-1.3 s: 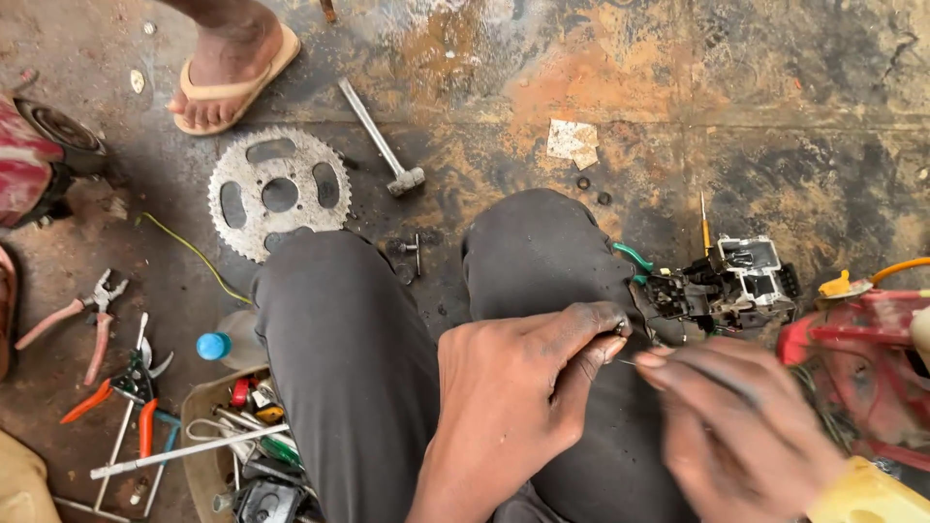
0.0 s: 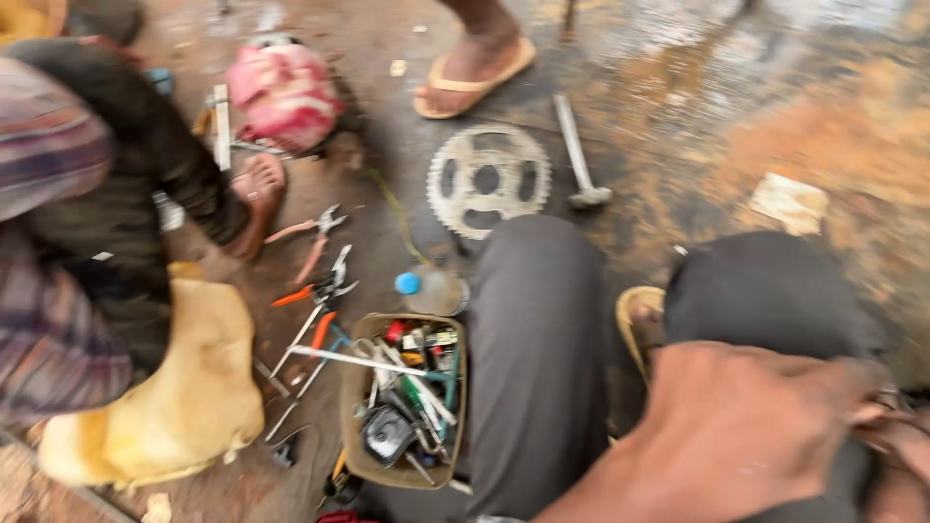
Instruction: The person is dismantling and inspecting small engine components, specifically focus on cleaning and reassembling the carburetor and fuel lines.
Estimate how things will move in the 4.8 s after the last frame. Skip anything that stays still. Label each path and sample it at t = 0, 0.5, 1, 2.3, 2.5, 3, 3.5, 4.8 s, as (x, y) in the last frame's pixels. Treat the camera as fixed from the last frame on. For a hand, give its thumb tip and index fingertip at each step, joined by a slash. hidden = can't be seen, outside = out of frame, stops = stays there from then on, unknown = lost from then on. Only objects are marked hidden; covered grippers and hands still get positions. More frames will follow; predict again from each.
small metal engine valve: hidden hidden hidden (916, 414) (902, 407) (902, 397) (903, 397) (892, 397)
left hand: (837, 414)/(849, 380) (845, 431)/(857, 410) (864, 435)/(883, 400) (896, 424)/(894, 407) (890, 419)/(881, 401) (883, 401)/(882, 385) stops

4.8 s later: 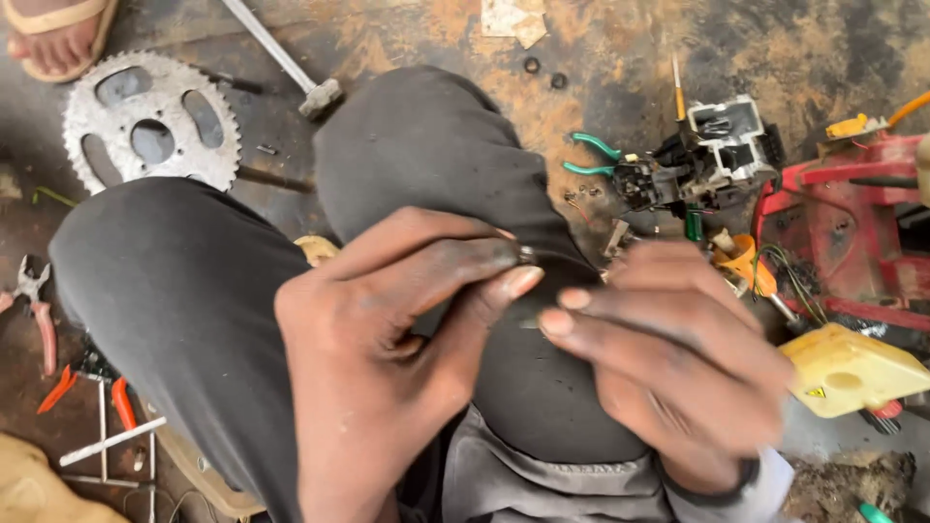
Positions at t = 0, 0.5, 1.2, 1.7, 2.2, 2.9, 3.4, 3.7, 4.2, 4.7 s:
small metal engine valve: (525, 254) (535, 249) (557, 298) (581, 335) (568, 320) (562, 334) (555, 333) (543, 334) (536, 338) (537, 351)
small grey piece of sandpaper: hidden hidden (721, 303) (632, 339) (602, 327) (581, 314) (569, 311) (559, 322) (552, 334) (551, 345)
flat orange plastic tool: hidden hidden (649, 336) (603, 380) (592, 382) (569, 389) (575, 416) (580, 426) (581, 427) (572, 411)
left hand: (520, 259)/(509, 239) (526, 258)/(517, 239) (516, 292)/(499, 250) (565, 346)/(552, 278) (556, 326)/(549, 295) (553, 337)/(546, 311) (553, 332)/(540, 311) (536, 332)/(528, 312) (533, 334)/(522, 315) (536, 349)/(519, 331)
right hand: (563, 308)/(564, 287) (595, 257)/(594, 247) (703, 302)/(762, 285) (649, 345)/(686, 311) (642, 353)/(663, 309) (612, 340)/(631, 298) (594, 340)/(603, 292) (592, 348)/(594, 296) (588, 352)/(581, 306) (591, 356)/(602, 328)

